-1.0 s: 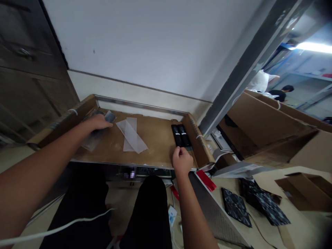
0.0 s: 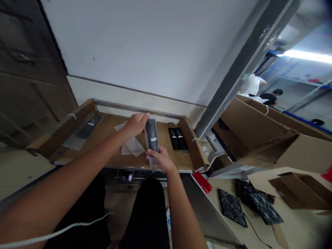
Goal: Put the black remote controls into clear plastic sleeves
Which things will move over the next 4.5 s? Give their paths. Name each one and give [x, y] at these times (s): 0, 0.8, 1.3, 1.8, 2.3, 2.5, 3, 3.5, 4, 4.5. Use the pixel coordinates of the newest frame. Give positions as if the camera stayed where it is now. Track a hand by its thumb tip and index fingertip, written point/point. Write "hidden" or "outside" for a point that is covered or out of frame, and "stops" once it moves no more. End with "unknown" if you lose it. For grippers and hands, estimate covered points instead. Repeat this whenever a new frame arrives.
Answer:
black remote control: [152, 136] [159, 136] [164, 134] [165, 136] [165, 135] [165, 135] stops
clear plastic sleeve: [153, 141] [128, 144] [115, 145] [115, 146] [115, 146] [115, 146] [118, 143] [120, 144] [116, 139] [119, 139]
right hand: [148, 150]/[150, 150] [154, 144]/[158, 142] [164, 141]/[168, 135] [166, 142]/[171, 138] [162, 142]/[162, 140] [161, 141]/[163, 138] [153, 140]/[153, 143] stops

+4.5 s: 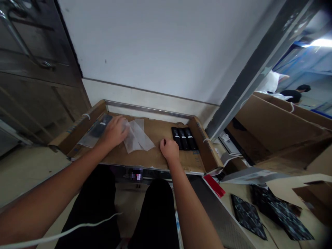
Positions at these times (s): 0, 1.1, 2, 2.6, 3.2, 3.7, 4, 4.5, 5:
black remote control: [101, 127] [125, 124] [162, 137] [169, 136] [167, 132] stops
clear plastic sleeve: [95, 132] [126, 132] [163, 142] [174, 123] [115, 144] [116, 145] [124, 136] [126, 140] [126, 139]
left hand: [127, 127]/[125, 119] [132, 124]/[128, 123] [159, 116]/[157, 127] [177, 93]/[175, 106] [108, 121]/[110, 125] [111, 121]/[113, 125] [116, 115]/[120, 118] [137, 134]/[134, 126] [139, 129]/[133, 121]
right hand: [163, 140]/[163, 143] [163, 136]/[162, 144] [163, 145]/[163, 143] [159, 146]/[162, 141] [166, 140]/[166, 131] [167, 137]/[165, 134] [162, 138]/[161, 136] stops

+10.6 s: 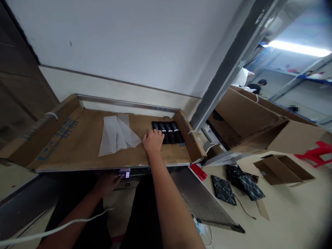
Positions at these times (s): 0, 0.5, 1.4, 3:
left hand: [122, 176]/[120, 182] [120, 180]/[121, 171] [98, 167]/[101, 145] [100, 167]/[108, 147]
right hand: [148, 135]/[149, 134] [148, 135]/[149, 134] [141, 134]/[141, 135] [140, 121]/[142, 129]

